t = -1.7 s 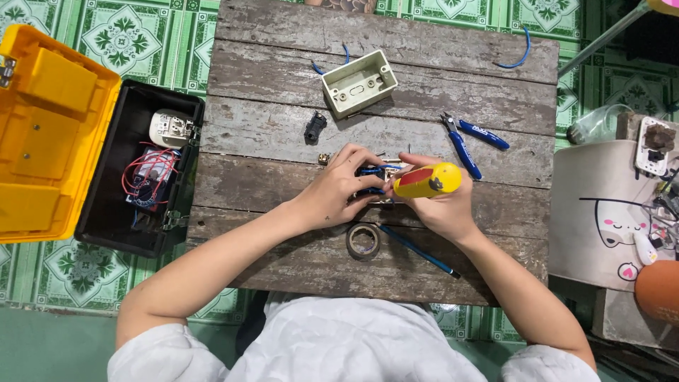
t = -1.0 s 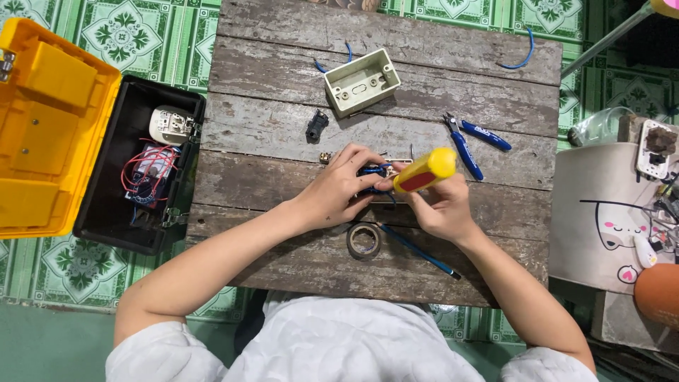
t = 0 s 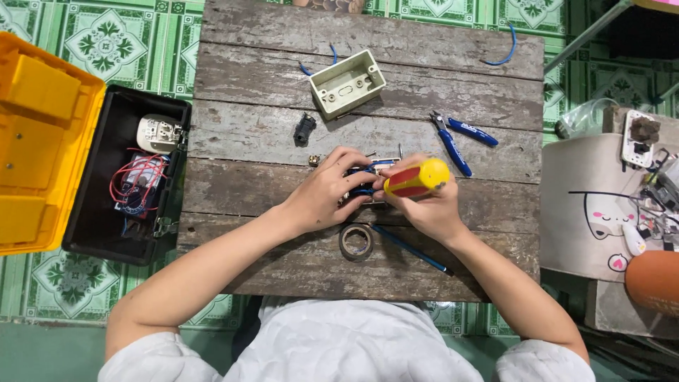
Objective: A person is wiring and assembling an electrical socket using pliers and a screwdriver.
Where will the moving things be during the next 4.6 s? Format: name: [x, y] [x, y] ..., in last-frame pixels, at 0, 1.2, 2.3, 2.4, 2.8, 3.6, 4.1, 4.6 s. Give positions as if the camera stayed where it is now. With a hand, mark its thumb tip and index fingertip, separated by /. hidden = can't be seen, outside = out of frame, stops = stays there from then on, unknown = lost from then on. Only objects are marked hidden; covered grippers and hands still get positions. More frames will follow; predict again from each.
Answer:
yellow and red screwdriver: [414, 179] [452, 115] [421, 137] stops
white socket faceplate: [380, 175] [377, 183] [379, 187] [379, 188] [375, 193] [374, 197] [363, 187] [372, 189]
right hand: [377, 196]/[381, 173] [441, 161]/[452, 129] [395, 182]/[391, 172] [390, 184]/[386, 175] [390, 183]/[385, 173] [382, 172]/[382, 162] [398, 180]/[398, 161] [386, 197]/[386, 183]

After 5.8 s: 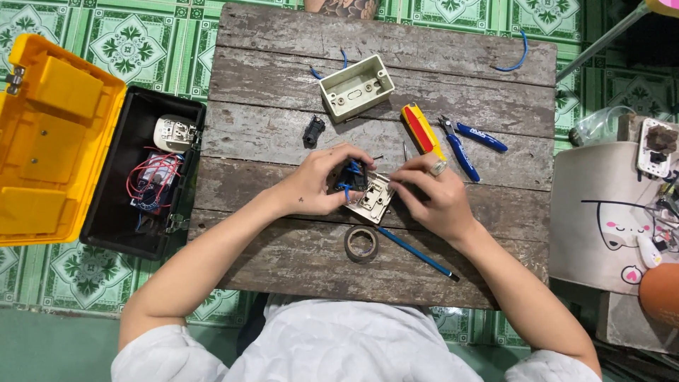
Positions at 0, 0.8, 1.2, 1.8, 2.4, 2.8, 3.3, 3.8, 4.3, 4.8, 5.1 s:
black socket module with blue wires: [351, 177] [353, 181] [353, 180] [354, 184] [354, 182] [358, 182] [370, 184] stops
left hand: [364, 194]/[373, 163] [362, 196]/[372, 168] [361, 196]/[370, 167] [362, 200]/[371, 172] [362, 200]/[363, 176] [364, 193]/[359, 176] [373, 197]/[367, 186] [374, 193]/[368, 183] [371, 193]/[367, 183] [370, 195]/[365, 188] [372, 198]/[366, 190]
right hand: [392, 182]/[391, 176] [370, 183]/[375, 183] [370, 179]/[372, 178] [388, 178]/[384, 165] [383, 185]/[379, 171] [384, 183]/[384, 167] [386, 179]/[383, 165] [384, 174]/[387, 161] [383, 176]/[380, 164] [384, 178]/[381, 162] [382, 182]/[381, 163]

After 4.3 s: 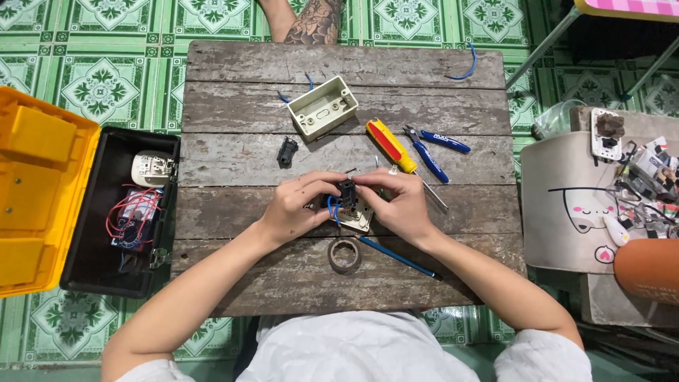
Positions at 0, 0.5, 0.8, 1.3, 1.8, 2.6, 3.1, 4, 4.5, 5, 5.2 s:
left hand: [345, 205]/[339, 196] [344, 207]/[338, 201] [346, 210]/[339, 202] [347, 202]/[341, 198] [342, 210]/[343, 193] [333, 190]/[338, 187] [334, 189]/[341, 190] [338, 189]/[340, 192] [334, 187]/[337, 186] [332, 189]/[338, 191] [331, 190]/[337, 181]
right hand: [355, 188]/[350, 177] [356, 190]/[352, 175] [355, 194]/[352, 176] [353, 194]/[348, 180] [349, 195]/[352, 172] [348, 198]/[350, 179] [346, 200]/[351, 181] [349, 202]/[348, 183] [349, 198]/[350, 178] [346, 199]/[346, 176] [345, 203]/[345, 177]

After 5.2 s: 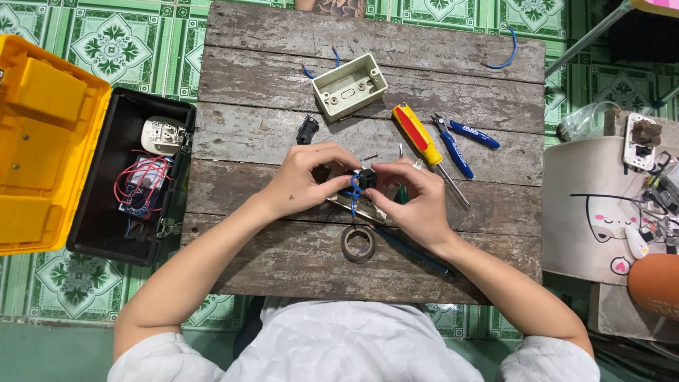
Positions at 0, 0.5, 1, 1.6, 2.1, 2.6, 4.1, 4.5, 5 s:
white socket faceplate: [361, 202] [356, 204] [366, 186] [372, 177] [370, 170] [364, 168] [358, 189] [360, 189] [363, 181]
black socket module with blue wires: [363, 181] [352, 196] [358, 181] [357, 174] [356, 169] [359, 165] [351, 189] [352, 192] [355, 187]
small green tester screwdriver: [402, 191] [402, 191] [402, 191] [403, 204] [398, 204] [388, 216] stops
left hand: [354, 176]/[362, 167] [350, 194]/[361, 179] [358, 191]/[355, 173] [358, 178]/[360, 161] [356, 175]/[355, 158] [357, 170]/[353, 154] [354, 232]/[357, 157] [346, 213]/[359, 154] [349, 201]/[360, 156]
right hand: [367, 190]/[371, 163] [362, 200]/[361, 189] [394, 162]/[392, 160] [417, 188]/[410, 178] [419, 174]/[412, 161] [398, 177]/[388, 157] [368, 201]/[359, 172] [361, 205]/[358, 177] [360, 201]/[362, 178]

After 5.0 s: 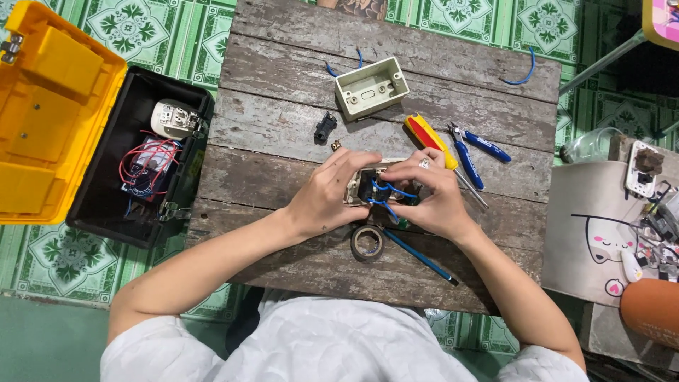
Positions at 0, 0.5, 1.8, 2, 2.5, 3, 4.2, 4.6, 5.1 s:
white socket faceplate: [380, 183] [379, 178] [375, 178] [377, 178] [374, 175] [376, 169] [391, 190] [397, 176] [390, 160]
black socket module with blue wires: [373, 187] [373, 186] [369, 179] [372, 179] [370, 178] [370, 179] [367, 218] [379, 198] [376, 181]
left hand: [365, 201]/[383, 157] [369, 199]/[384, 163] [372, 196]/[375, 159] [372, 197]/[375, 162] [367, 194]/[375, 160] [368, 189]/[379, 157] [363, 207]/[373, 202] [379, 200]/[390, 177] [381, 184]/[382, 161]
right hand: [377, 201]/[382, 179] [379, 193]/[382, 176] [380, 193]/[385, 160] [388, 189]/[385, 161] [383, 185]/[379, 162] [381, 183]/[377, 167] [380, 209]/[386, 211] [387, 196]/[398, 186] [380, 185]/[398, 165]

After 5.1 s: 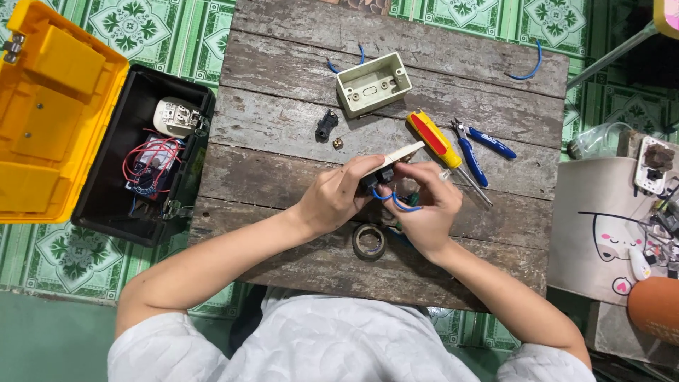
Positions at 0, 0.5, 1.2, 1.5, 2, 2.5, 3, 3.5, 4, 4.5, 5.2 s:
yellow and red screwdriver: [442, 150] [442, 150] [442, 150] [442, 150] [442, 150] [442, 150] [433, 136] [443, 137] [495, 153] [462, 174] [500, 173]
white socket faceplate: [392, 158] [396, 163] [390, 155] [385, 169] [384, 164] [379, 169] stops
left hand: [382, 183]/[384, 159] [384, 182]/[388, 163] [377, 188]/[378, 159] [375, 195]/[383, 156] [377, 183]/[378, 152] [370, 186]/[373, 155] [368, 189]/[370, 157] [372, 189]/[378, 142] [377, 184]/[388, 152] [372, 184]/[387, 152] [398, 212]/[404, 198]
right hand: [382, 183]/[400, 163] [379, 188]/[400, 171] [387, 182]/[391, 165] [415, 185]/[394, 164] [414, 176]/[390, 166] [409, 182]/[389, 167] [432, 154]/[431, 139] [437, 149]/[446, 124] [488, 165]/[515, 132] [447, 190]/[477, 155] [501, 189]/[524, 151]

